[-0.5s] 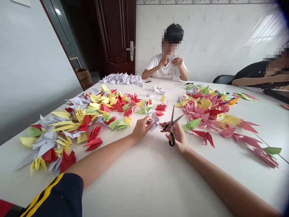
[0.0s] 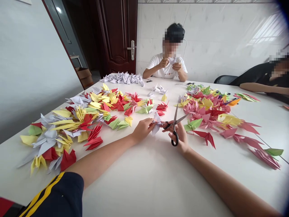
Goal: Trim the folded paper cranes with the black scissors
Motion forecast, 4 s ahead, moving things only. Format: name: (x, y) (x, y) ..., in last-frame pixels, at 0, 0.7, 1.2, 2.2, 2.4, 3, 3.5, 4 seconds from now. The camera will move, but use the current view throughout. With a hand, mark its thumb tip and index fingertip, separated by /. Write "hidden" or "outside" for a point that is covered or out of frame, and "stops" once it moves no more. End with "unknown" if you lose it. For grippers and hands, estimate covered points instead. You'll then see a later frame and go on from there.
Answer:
black-handled scissors: (174, 126) (168, 129) (173, 128) (171, 123) (170, 123) (167, 125) stops
white paper crane: (157, 122) (158, 126) (157, 122) (155, 84) (153, 91) stops
left hand: (156, 123)/(158, 124) (157, 127)/(158, 128) (159, 126)/(158, 123) (155, 84)/(150, 86) (152, 84)/(148, 84) unknown
right hand: (169, 133)/(169, 124) (163, 138)/(163, 128) (165, 136)/(167, 125) (166, 128)/(168, 123) (166, 128)/(167, 123) (163, 131)/(165, 127) stops

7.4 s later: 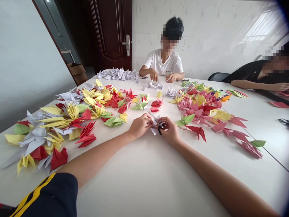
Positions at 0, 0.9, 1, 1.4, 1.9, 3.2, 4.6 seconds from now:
black-handled scissors: (158, 124) (162, 118) (166, 116) (166, 116) (166, 118) (163, 119) (161, 120)
white paper crane: (154, 125) (156, 124) (158, 124) (155, 122) (151, 120) stops
left hand: (154, 126)/(153, 125) (155, 120)/(154, 123) (154, 120)/(156, 124) (155, 122)/(153, 123) (152, 115)/(150, 115) (150, 115)/(146, 117) (153, 126)/(150, 124)
right hand: (156, 127)/(158, 122) (158, 125)/(161, 120) (160, 124)/(163, 119) (160, 121)/(163, 118) (159, 123)/(162, 119) (157, 125)/(161, 122) (157, 127)/(160, 123)

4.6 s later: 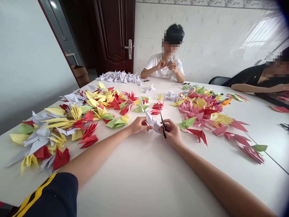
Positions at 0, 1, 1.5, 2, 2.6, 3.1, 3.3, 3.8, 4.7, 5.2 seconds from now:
white paper crane: (153, 123) (153, 123) (153, 122) (153, 124) (153, 123) (154, 126) (154, 126) (154, 126) (156, 128) (155, 132)
left hand: (154, 128)/(151, 126) (161, 128)/(153, 124) (159, 128)/(153, 125) (158, 127)/(153, 129) (157, 126)/(156, 124) (158, 129)/(158, 123) (158, 129)/(157, 123) (157, 128)/(155, 123) (160, 129)/(156, 128) (159, 128)/(158, 127)

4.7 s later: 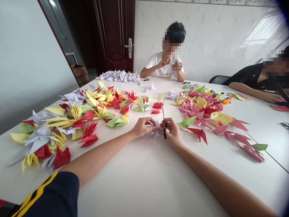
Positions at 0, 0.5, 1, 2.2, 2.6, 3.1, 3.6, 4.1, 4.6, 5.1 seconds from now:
left hand: (160, 128)/(156, 127) (160, 127)/(159, 126) (157, 126)/(157, 124) (159, 129)/(157, 127) (159, 127)/(159, 125) (160, 128)/(156, 119) (159, 124)/(152, 126) (158, 124)/(154, 126) (158, 123)/(154, 125) (158, 124)/(157, 124)

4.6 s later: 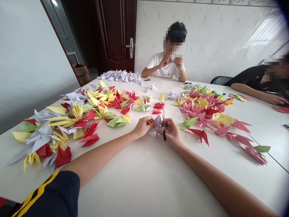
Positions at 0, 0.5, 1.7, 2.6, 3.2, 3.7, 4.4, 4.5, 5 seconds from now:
black-handled scissors: (164, 124) (167, 123) (169, 121) (167, 122) (167, 125) (169, 121) (168, 123) (169, 125) (172, 120)
left hand: (159, 123)/(155, 125) (159, 125)/(158, 125) (159, 131)/(159, 129) (157, 128)/(156, 127) (156, 129)/(157, 129) (158, 126)/(158, 120) (158, 128)/(161, 117) (159, 127)/(158, 112) (150, 126)/(155, 119)
right hand: (157, 130)/(163, 123) (158, 129)/(164, 124) (161, 127)/(165, 122) (159, 128)/(164, 124) (161, 127)/(165, 123) (161, 126)/(166, 122) (163, 127)/(167, 123) (166, 128)/(168, 123) (165, 125)/(168, 121)

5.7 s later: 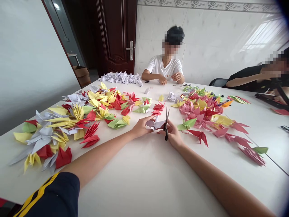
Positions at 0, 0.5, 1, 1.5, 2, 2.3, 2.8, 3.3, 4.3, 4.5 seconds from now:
black-handled scissors: (167, 124) (170, 122) (164, 125) (161, 126) (158, 126) stops
white paper crane: (156, 124) (154, 122) (156, 122) (157, 127) (153, 122) (146, 114) (143, 111) (143, 112) stops
left hand: (155, 130)/(157, 115) (148, 124)/(155, 117) (149, 125)/(156, 116) (159, 129)/(159, 123) (153, 125)/(153, 126) (144, 116)/(146, 115) (143, 116)/(145, 109) (140, 116)/(143, 109) (137, 117)/(145, 109) (137, 117)/(145, 110)
right hand: (159, 131)/(161, 126) (162, 126)/(168, 122) (157, 130)/(164, 126) (155, 133)/(162, 130) (157, 132)/(159, 128) (160, 130)/(160, 126) (159, 132)/(158, 128) (159, 133)/(158, 129) (162, 130)/(160, 126) (162, 130)/(160, 126)

